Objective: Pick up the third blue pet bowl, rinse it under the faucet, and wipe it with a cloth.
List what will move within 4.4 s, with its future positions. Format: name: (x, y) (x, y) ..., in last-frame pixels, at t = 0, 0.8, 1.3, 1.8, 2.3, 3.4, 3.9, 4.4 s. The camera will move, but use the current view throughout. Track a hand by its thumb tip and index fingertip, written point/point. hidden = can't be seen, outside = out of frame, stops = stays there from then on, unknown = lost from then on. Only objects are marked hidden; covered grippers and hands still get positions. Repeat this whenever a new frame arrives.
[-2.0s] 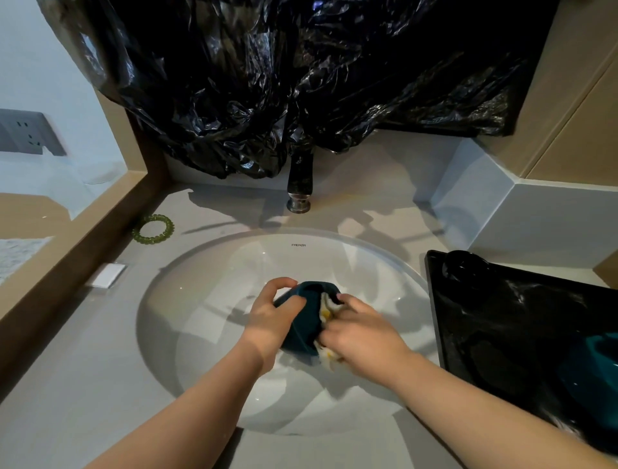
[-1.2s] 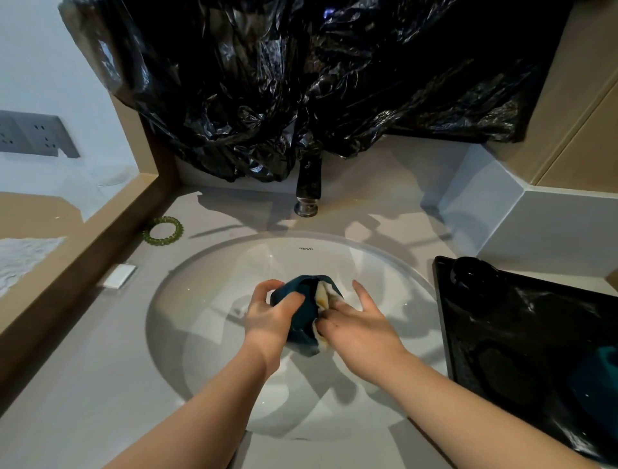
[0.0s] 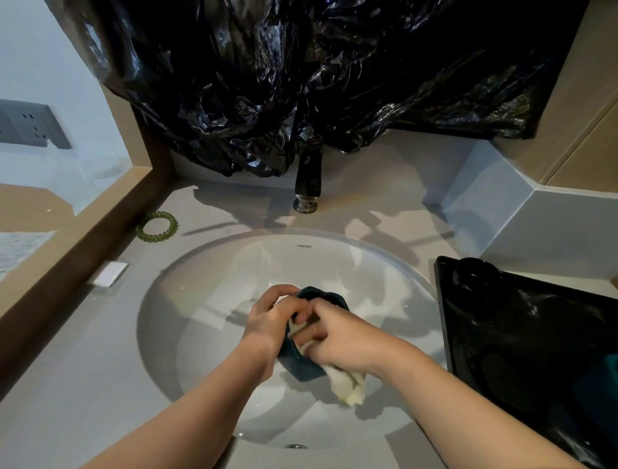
teal hexagonal ceramic pet bowl: (312, 333) (313, 335) (308, 331) (302, 325) (297, 321) (311, 320) (314, 320) (311, 313)
cream spotted cloth: (340, 375) (313, 322) (313, 345) (292, 333) (298, 309) (333, 282) (336, 288) (341, 311)
left hand: (303, 303)/(307, 295) (301, 303)/(300, 297) (293, 298)/(295, 295) (289, 293)/(291, 293) (287, 292)/(288, 287) (306, 293)/(301, 280) (317, 291)/(315, 278) (310, 281)/(309, 269)
right hand: (306, 347)/(293, 325) (318, 336)/(302, 332) (304, 365)/(317, 361) (292, 367)/(309, 355) (285, 361)/(293, 314) (343, 287)/(342, 282) (332, 310)/(332, 291) (333, 331)/(317, 319)

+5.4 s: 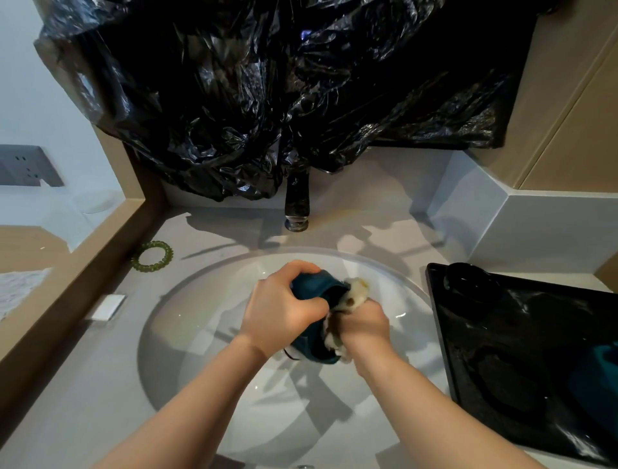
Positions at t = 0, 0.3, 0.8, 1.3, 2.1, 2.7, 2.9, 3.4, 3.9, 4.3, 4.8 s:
teal hexagonal ceramic pet bowl: (317, 316) (319, 313) (332, 350) (325, 301) (323, 292) (326, 332) (328, 343) (330, 342) (330, 288) (334, 339) (324, 295)
cream spotted cloth: (344, 311) (353, 300) (328, 296) (343, 333) (351, 311) (345, 302) (347, 309) (343, 301) (349, 316) (327, 288) (355, 308)
left hand: (320, 302)/(326, 274) (323, 304)/(324, 273) (326, 316)/(324, 317) (311, 293)/(303, 266) (318, 309)/(299, 265) (324, 307)/(304, 255) (326, 322)/(316, 267) (328, 315)/(331, 282) (325, 289)/(313, 246) (328, 320)/(321, 312) (311, 281)/(307, 281)
right hand: (344, 309)/(333, 307) (348, 307)/(342, 304) (351, 306)/(339, 295) (333, 346)/(323, 334) (344, 315)/(331, 303) (342, 291)/(336, 304) (351, 305)/(343, 312) (346, 302)/(338, 300) (331, 326)/(325, 312) (347, 296)/(335, 289) (344, 324)/(331, 316)

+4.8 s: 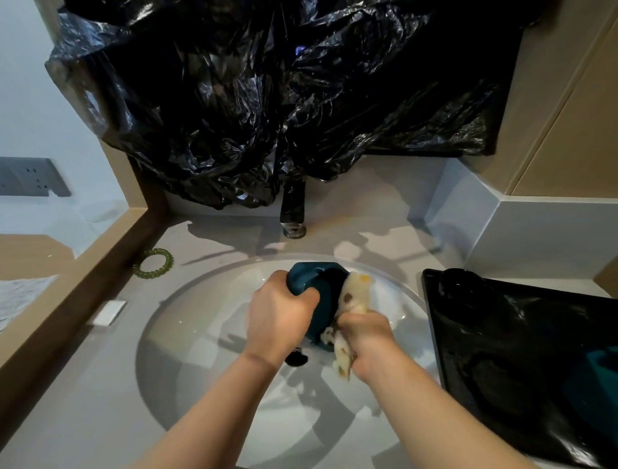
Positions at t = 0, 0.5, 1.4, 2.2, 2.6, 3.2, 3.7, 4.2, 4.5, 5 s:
teal hexagonal ceramic pet bowl: (318, 300) (334, 349) (326, 320) (322, 308) (320, 301) (324, 301) (327, 300) (328, 325) (317, 320) (308, 315)
cream spotted cloth: (350, 313) (321, 298) (361, 307) (314, 307) (330, 323) (301, 271) (350, 351) (346, 320) (353, 314) (349, 349)
left hand: (305, 286)/(301, 286) (322, 316)/(318, 311) (357, 347)/(326, 342) (309, 277)/(334, 286) (311, 261)/(334, 280) (309, 288)/(336, 299) (297, 263)/(328, 271) (335, 286)/(348, 303) (302, 281)/(333, 298) (297, 273)/(330, 290)
right hand: (339, 329)/(326, 321) (330, 298)/(317, 284) (338, 298)/(332, 304) (318, 275)/(304, 274) (342, 278)/(322, 276) (307, 273)/(290, 260) (366, 265)/(330, 285) (348, 259)/(344, 280) (343, 263)/(350, 269) (324, 319)/(310, 332)

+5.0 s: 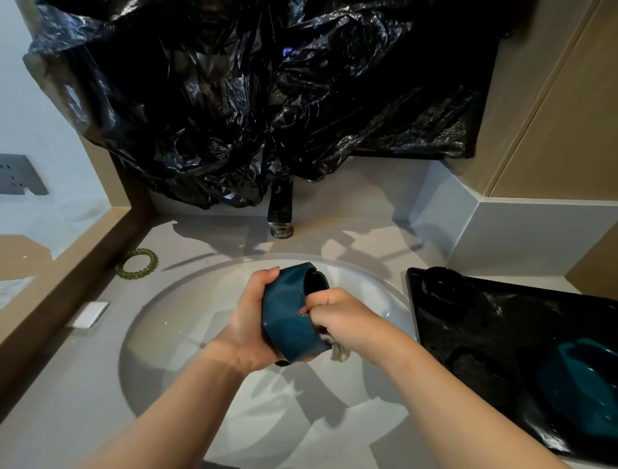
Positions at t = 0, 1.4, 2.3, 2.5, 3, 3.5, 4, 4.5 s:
teal hexagonal ceramic pet bowl: (295, 313) (500, 334) (543, 322) (532, 315) (534, 303) (528, 305) stops
teal hexagonal ceramic pet bowl: (581, 386) outside outside outside outside outside (386, 306) (288, 298)
cream spotted cloth: (336, 346) outside outside outside outside outside (431, 358) (336, 365)
left hand: (284, 272)/(317, 289) (489, 312)/(466, 301) (529, 298)/(507, 296) (510, 286)/(489, 281) (566, 328)/(542, 310) (557, 295)/(552, 306) (363, 285)/(367, 297) (291, 309)/(276, 272)
right hand: (311, 317)/(297, 330) outside outside outside outside outside (405, 298)/(417, 319) (336, 319)/(334, 330)

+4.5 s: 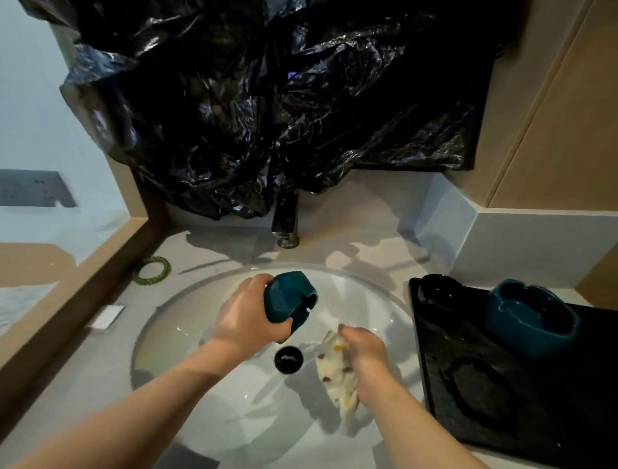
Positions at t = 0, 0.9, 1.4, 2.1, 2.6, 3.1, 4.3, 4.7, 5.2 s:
teal hexagonal ceramic pet bowl: (289, 304) (298, 335) (296, 326) (321, 334) (315, 359) (318, 327) (320, 309) (317, 337) (318, 315)
cream spotted cloth: (337, 372) (310, 333) (335, 319) (334, 346) (316, 323) (330, 341) (332, 321) (328, 301) (335, 316)
left hand: (292, 315)/(279, 279) (298, 332)/(285, 328) (298, 325)/(280, 313) (319, 339)/(307, 309) (315, 320)/(313, 323) (309, 311)/(306, 293) (306, 299)/(296, 266) (315, 322)/(316, 308) (322, 329)/(303, 286)
right hand: (337, 326)/(335, 337) (317, 340)/(304, 326) (323, 331)/(322, 306) (323, 352)/(316, 352) (319, 303)/(315, 297) (322, 342)/(319, 339) (316, 331)/(314, 323) (327, 307)/(321, 285) (343, 316)/(339, 309)

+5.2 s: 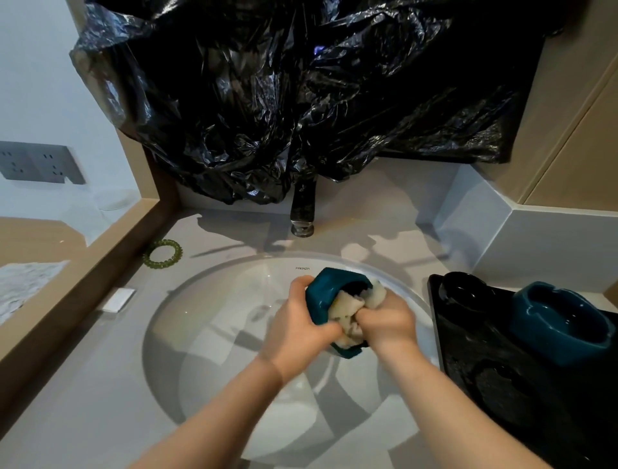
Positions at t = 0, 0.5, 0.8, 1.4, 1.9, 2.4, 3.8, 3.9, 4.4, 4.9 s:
teal hexagonal ceramic pet bowl: (338, 310) (332, 337) (344, 307) (337, 310) (345, 343) (344, 313) (318, 324) (312, 326) (319, 315) (317, 317)
cream spotted cloth: (352, 310) (336, 309) (355, 323) (346, 317) (345, 321) (351, 323) (359, 293) (331, 302) (323, 299) (323, 298)
left hand: (342, 326)/(322, 279) (327, 299)/(329, 295) (332, 286)/(323, 260) (327, 285)/(325, 259) (338, 318)/(339, 307) (330, 305)/(324, 267) (310, 284)/(307, 284) (314, 284)/(313, 287) (315, 276)/(319, 282) (316, 276)/(318, 284)
right hand: (362, 312)/(357, 304) (336, 289)/(339, 285) (341, 330)/(334, 318) (352, 307)/(346, 305) (349, 306)/(339, 284) (346, 336)/(341, 321) (354, 287)/(376, 270) (312, 307)/(330, 281) (317, 309)/(293, 308) (306, 307)/(291, 312)

